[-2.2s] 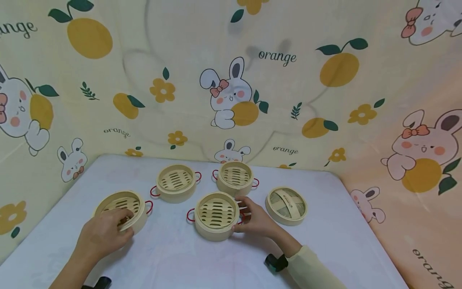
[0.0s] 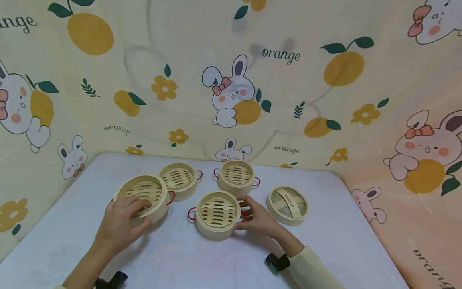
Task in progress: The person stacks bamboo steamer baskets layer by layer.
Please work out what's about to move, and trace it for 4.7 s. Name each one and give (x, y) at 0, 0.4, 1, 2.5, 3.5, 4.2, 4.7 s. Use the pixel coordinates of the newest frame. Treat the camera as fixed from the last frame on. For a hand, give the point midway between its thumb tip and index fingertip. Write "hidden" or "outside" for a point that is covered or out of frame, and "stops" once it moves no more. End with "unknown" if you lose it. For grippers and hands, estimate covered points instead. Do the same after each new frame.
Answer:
bamboo steamer basket with red handles: (142, 197) (151, 196) (169, 194) (206, 196) (216, 201) stops
left hand: (155, 212) (164, 211) (183, 208) (218, 210) (227, 216) (229, 219) (227, 215)

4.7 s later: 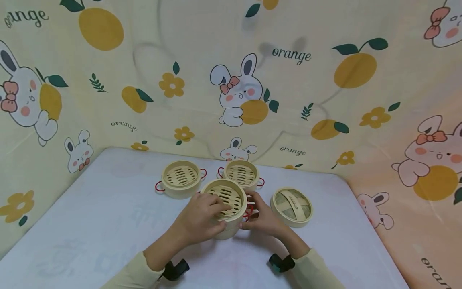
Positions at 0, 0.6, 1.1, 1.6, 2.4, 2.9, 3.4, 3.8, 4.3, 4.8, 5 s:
bamboo steamer basket with red handles: (181, 178) (181, 178) (181, 178) (182, 178) (183, 178) (182, 178) (179, 177) (177, 178) (177, 173) (184, 169) (190, 170)
left hand: (232, 215) (207, 194) (194, 184) (191, 184) (188, 189) (187, 189) (184, 187) (182, 188) (182, 184) (189, 182) (193, 184)

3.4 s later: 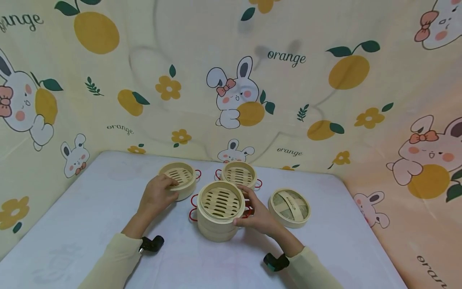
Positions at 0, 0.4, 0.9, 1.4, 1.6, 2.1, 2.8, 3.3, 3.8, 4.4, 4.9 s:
bamboo steamer basket with red handles: (177, 180) (174, 181) (174, 175) (182, 171) (187, 172) (205, 180) (221, 191) stops
left hand: (182, 189) (179, 190) (179, 187) (186, 185) (190, 187) (206, 197) (220, 207) (222, 211) (221, 211) (222, 210) (219, 202)

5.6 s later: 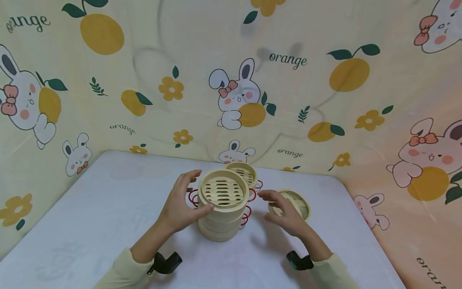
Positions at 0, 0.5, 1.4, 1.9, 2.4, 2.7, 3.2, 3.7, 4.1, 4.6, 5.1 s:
right hand: (266, 204) (269, 200) (265, 192) (260, 188) (255, 186) (254, 186) (249, 187) stops

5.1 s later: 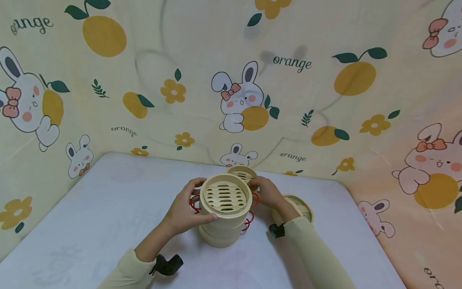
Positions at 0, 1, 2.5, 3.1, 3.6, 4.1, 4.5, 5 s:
bamboo steamer basket with red handles: (240, 179) (244, 178) (253, 166) (256, 161) (256, 159) (253, 159) (246, 164) (240, 170)
right hand: (249, 193) (251, 189) (265, 173) (268, 168) (269, 167) (266, 171) (261, 178) (255, 186)

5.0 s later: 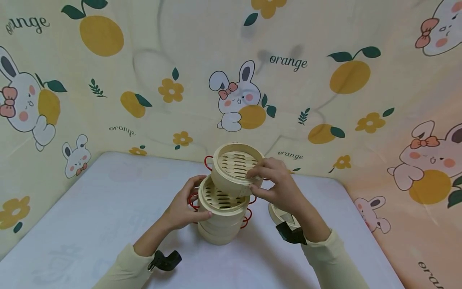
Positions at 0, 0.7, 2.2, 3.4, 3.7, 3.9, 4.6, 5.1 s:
bamboo steamer basket with red handles: (238, 168) (228, 180) (225, 184) stops
left hand: (214, 194) (213, 194) (213, 195) (211, 177) stops
right hand: (253, 183) (245, 195) (243, 201) (274, 197) (280, 208) (283, 215) (286, 224) (286, 224)

